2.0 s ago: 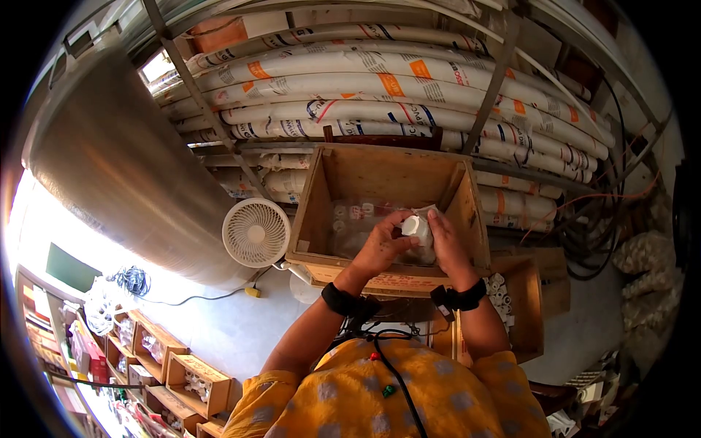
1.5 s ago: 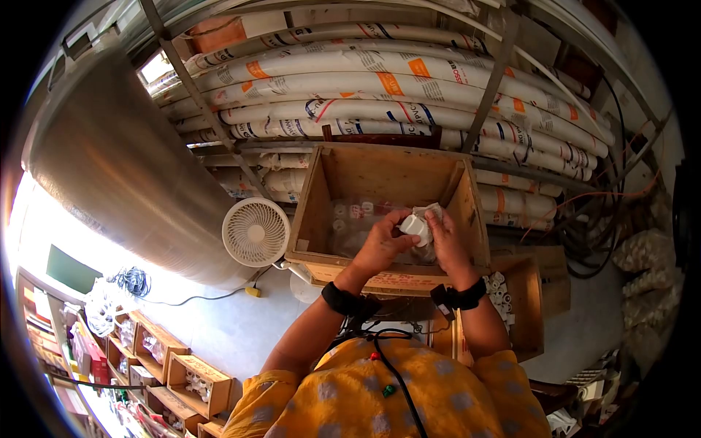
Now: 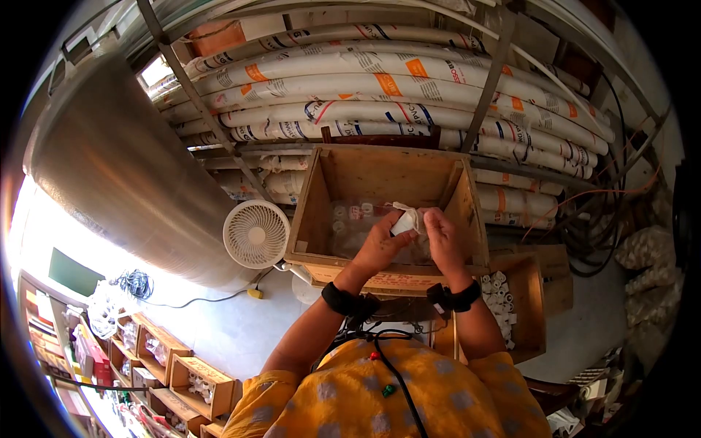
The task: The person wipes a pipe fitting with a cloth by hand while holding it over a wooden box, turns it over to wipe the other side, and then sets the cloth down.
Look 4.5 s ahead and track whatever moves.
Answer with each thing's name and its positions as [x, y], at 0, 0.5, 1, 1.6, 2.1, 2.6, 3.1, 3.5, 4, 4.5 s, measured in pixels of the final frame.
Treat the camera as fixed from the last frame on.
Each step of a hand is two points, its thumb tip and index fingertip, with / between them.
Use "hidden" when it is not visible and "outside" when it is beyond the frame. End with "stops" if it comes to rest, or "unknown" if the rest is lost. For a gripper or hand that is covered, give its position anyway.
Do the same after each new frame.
right hand: [423, 216]/[420, 219] [416, 217]/[419, 224] [422, 215]/[423, 222] [431, 211]/[427, 220] [421, 215]/[423, 225] [429, 212]/[427, 223] [419, 216]/[419, 221] [436, 210]/[426, 217] [415, 220]/[414, 220] [424, 214]/[423, 222]

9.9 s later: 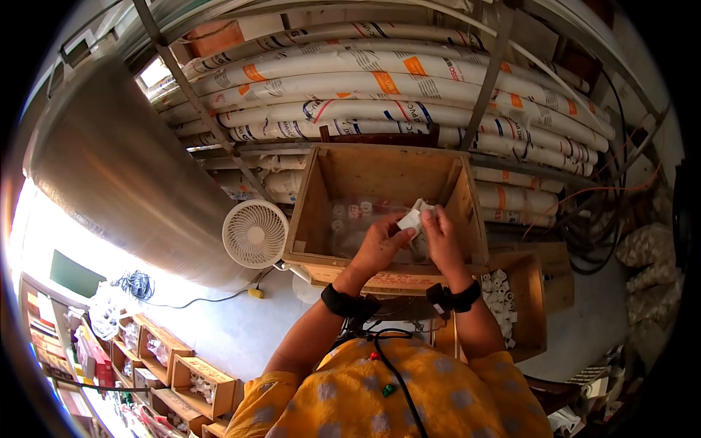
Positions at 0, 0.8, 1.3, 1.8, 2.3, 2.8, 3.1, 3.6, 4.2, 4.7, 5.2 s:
small off-white cloth: [423, 208] [423, 208] [424, 209] [421, 210] [427, 208] [421, 209] [425, 208] [414, 214] [411, 218] [413, 205] [414, 211]

